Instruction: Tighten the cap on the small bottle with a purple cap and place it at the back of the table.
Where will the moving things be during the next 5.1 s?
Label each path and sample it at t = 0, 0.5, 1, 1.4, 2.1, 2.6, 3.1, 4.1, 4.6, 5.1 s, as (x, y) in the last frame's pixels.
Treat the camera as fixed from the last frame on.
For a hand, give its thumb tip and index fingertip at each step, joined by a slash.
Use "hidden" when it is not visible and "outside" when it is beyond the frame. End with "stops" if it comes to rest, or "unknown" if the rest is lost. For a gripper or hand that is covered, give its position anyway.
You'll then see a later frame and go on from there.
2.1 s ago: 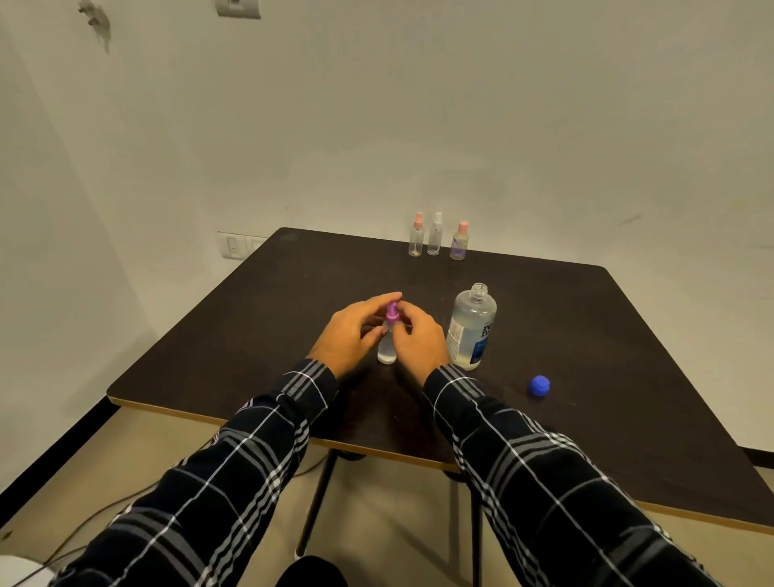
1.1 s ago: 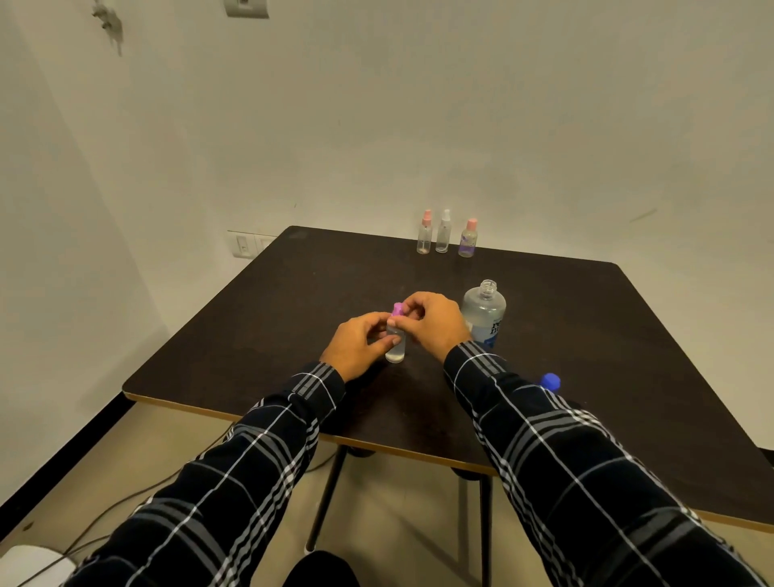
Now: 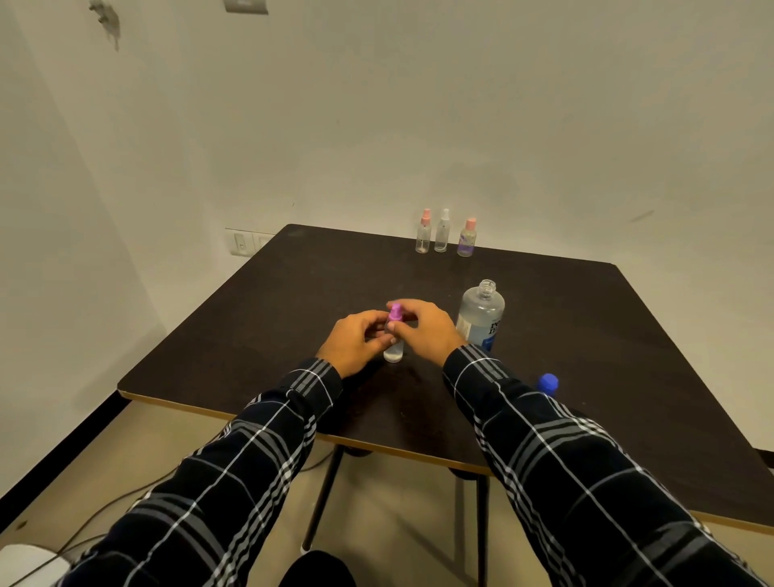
small spray bottle with purple cap: (394, 333) (394, 332) (394, 332) (394, 332) (397, 330) (397, 329) (403, 256) (406, 231) stops
left hand: (391, 338)/(395, 318) (388, 338)/(392, 317) (387, 339)/(390, 317) (390, 339)/(392, 318) (396, 337)/(398, 316) (397, 335)/(398, 316) (404, 261)/(398, 247) (405, 231)/(399, 225) (407, 236)/(397, 223) (429, 243)/(438, 206)
right hand: (389, 327)/(389, 304) (386, 321)/(393, 313) (387, 319)/(395, 316) (389, 319)/(397, 317) (403, 349)/(407, 341) (460, 333)/(514, 321) (454, 334)/(478, 310) (453, 328)/(478, 305) stops

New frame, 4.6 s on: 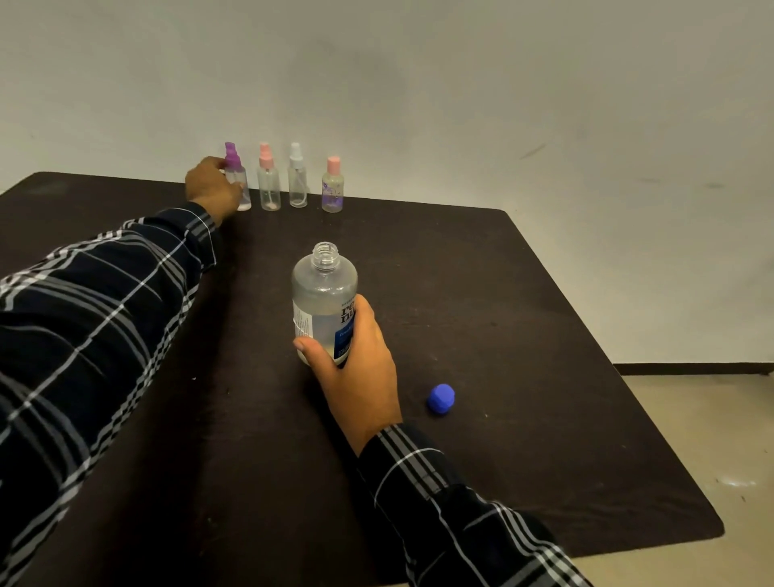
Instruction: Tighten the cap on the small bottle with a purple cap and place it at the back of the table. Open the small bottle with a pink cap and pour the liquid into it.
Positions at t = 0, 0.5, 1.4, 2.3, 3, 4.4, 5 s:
small clear bottle for pink sprayer: (270, 188) (263, 210) (247, 266) (229, 366) (237, 365) (241, 352) (237, 355)
pink spray cap with tube: (266, 155) (261, 174) (247, 221) (221, 323) (221, 320) (140, 350) (183, 374)
left hand: (241, 186)/(224, 166) (276, 195)/(281, 137) (248, 226)/(254, 195) (218, 329)/(244, 310) (241, 326)/(208, 301) (146, 348)/(157, 338) (215, 381)/(208, 317)
right hand: (297, 339)/(335, 295) (298, 339)/(337, 294) (303, 362)/(375, 302) (229, 378)/(238, 345) (228, 374)/(245, 348) (230, 374)/(246, 346) (225, 395)/(248, 361)

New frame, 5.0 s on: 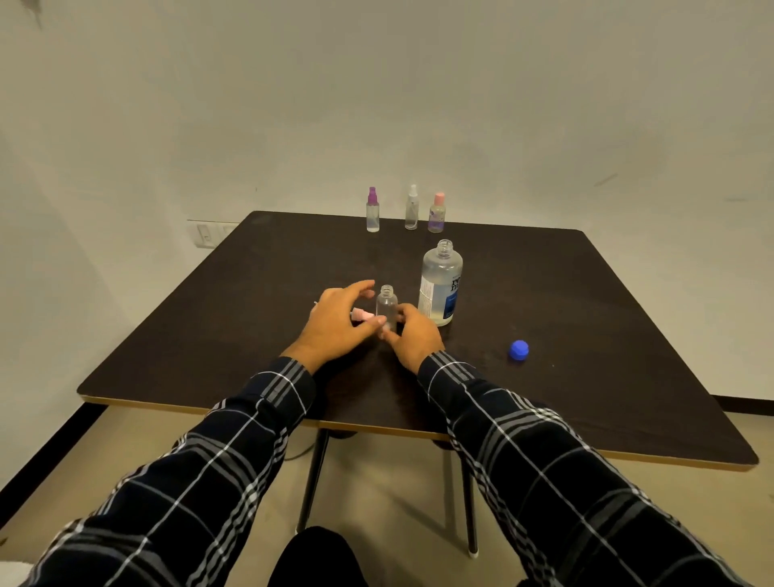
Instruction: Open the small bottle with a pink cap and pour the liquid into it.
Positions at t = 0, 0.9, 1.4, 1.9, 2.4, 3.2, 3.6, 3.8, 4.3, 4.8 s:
left hand: (380, 319)/(374, 285) (396, 317)/(384, 297) stops
right hand: (381, 331)/(391, 315) (421, 295)/(445, 260) (428, 309)/(434, 262) (425, 314)/(425, 270) (429, 309)/(425, 266) (440, 299)/(424, 256) stops

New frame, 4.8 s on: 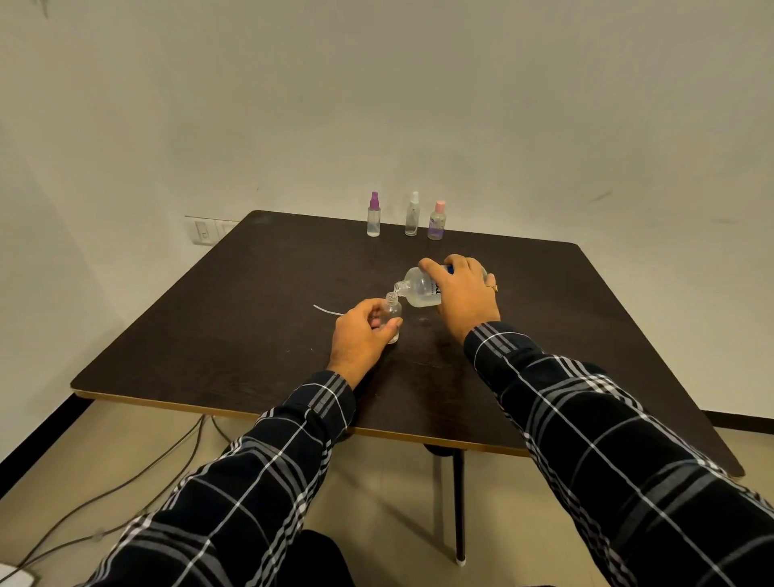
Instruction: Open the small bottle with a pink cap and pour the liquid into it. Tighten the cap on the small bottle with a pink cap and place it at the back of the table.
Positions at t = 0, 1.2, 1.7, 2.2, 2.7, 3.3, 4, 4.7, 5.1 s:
pink spray cap with tube: hidden hidden hidden (374, 323) (374, 323) (374, 323) (364, 318) (352, 247) (380, 254)
large clear bottle with blue label: (432, 287) (432, 285) (432, 285) (433, 284) (432, 285) (433, 289) (452, 296) stops
left hand: (398, 321)/(388, 301) (398, 321)/(386, 300) (398, 320)/(387, 299) (398, 321)/(388, 301) (398, 321)/(388, 300) (398, 321)/(386, 300) (357, 287)/(363, 282) (355, 253)/(352, 233) (380, 261)/(377, 241)
right hand: (438, 302)/(425, 260) (439, 303)/(424, 259) (440, 301)/(424, 258) (440, 299)/(423, 258) (439, 299)/(424, 257) (435, 308)/(429, 264) (426, 308)/(467, 285) (383, 330)/(396, 310) (385, 328)/(394, 311)

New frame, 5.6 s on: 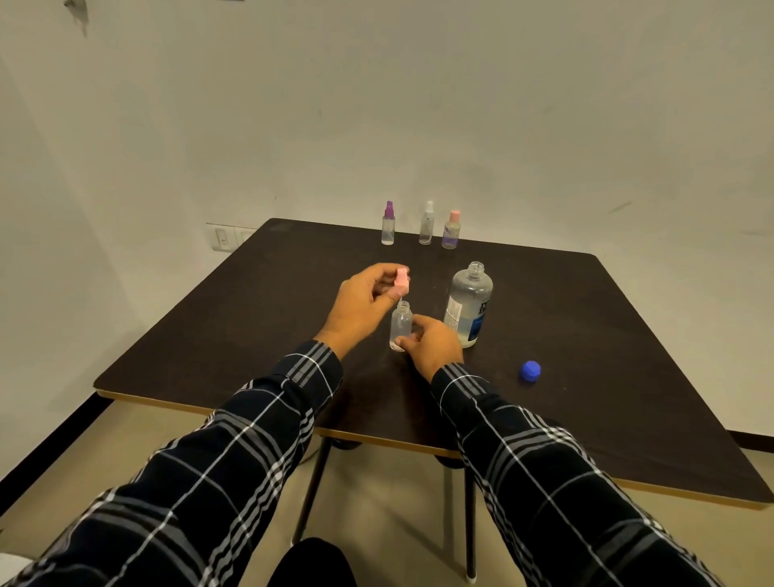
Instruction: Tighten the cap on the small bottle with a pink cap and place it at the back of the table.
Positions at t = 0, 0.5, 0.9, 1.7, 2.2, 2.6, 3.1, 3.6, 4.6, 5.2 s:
small clear bottle for pink sprayer: (402, 327) (401, 328) (400, 329) (401, 329) (400, 329) (401, 329) (396, 286) (413, 233) (416, 223) (422, 221)
pink spray cap with tube: (402, 281) (403, 299) (404, 298) (404, 301) (403, 299) (404, 301) (395, 262) (410, 215) (413, 209) (420, 207)
large clear bottle with blue label: (467, 306) (467, 306) (467, 306) (467, 306) (467, 306) (467, 306) (466, 301) (461, 283) stops
left hand: (403, 288)/(404, 268) (410, 299)/(413, 289) (412, 300)/(412, 281) (409, 308)/(406, 288) (409, 304)/(391, 281) (414, 317)/(408, 294) (399, 292)/(393, 272) (415, 231)/(410, 232) (412, 225)/(403, 221) (415, 226)/(405, 213)
right hand: (398, 337)/(406, 320) (398, 338)/(406, 322) (398, 337)/(404, 322) (402, 338)/(404, 325) (396, 337)/(402, 325) (403, 338)/(408, 332) (444, 323)/(478, 301) (442, 304)/(471, 283) stops

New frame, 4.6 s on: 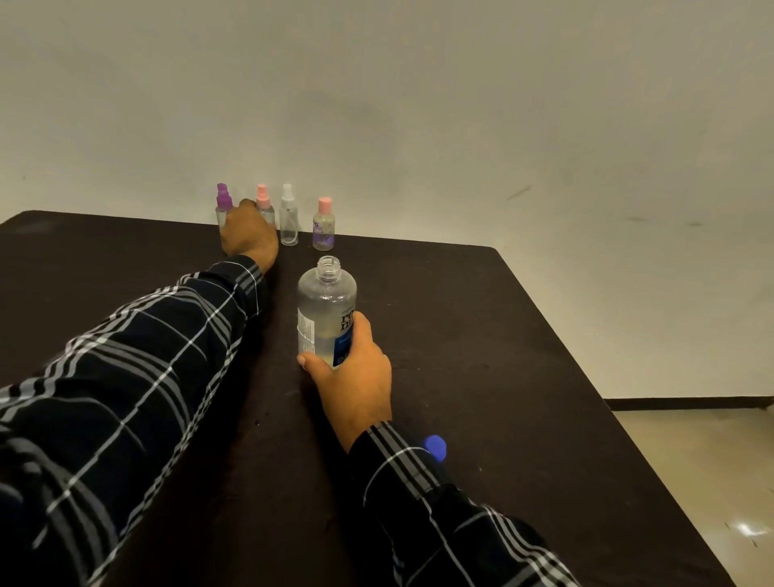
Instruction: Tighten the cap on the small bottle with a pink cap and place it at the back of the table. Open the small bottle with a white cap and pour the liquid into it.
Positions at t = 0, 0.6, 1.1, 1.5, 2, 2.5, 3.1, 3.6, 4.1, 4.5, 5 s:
large clear bottle with blue label: (327, 315) (328, 315) (327, 315) (327, 314) (326, 336) (325, 383) stops
small spray bottle with white cap: (289, 215) (289, 215) (285, 225) (282, 233) (276, 246) (220, 397) (218, 405) (226, 398) stops
left hand: (264, 219)/(251, 213) (269, 221)/(251, 202) (300, 227)/(300, 188) (300, 208)/(295, 188) (262, 222)/(266, 210) (218, 355)/(222, 349) (222, 424)/(211, 400) (219, 426)/(212, 400) (216, 425)/(213, 402) (205, 418)/(211, 399) (217, 425)/(211, 411)
right hand: (298, 355)/(337, 316) (300, 354)/(341, 313) (299, 355)/(342, 313) (299, 355)/(341, 312) (299, 380)/(341, 340) (289, 456)/(356, 395) (195, 399)/(225, 381) (203, 408)/(234, 368) (212, 404)/(234, 392) (191, 403)/(248, 370) (199, 393)/(239, 367)

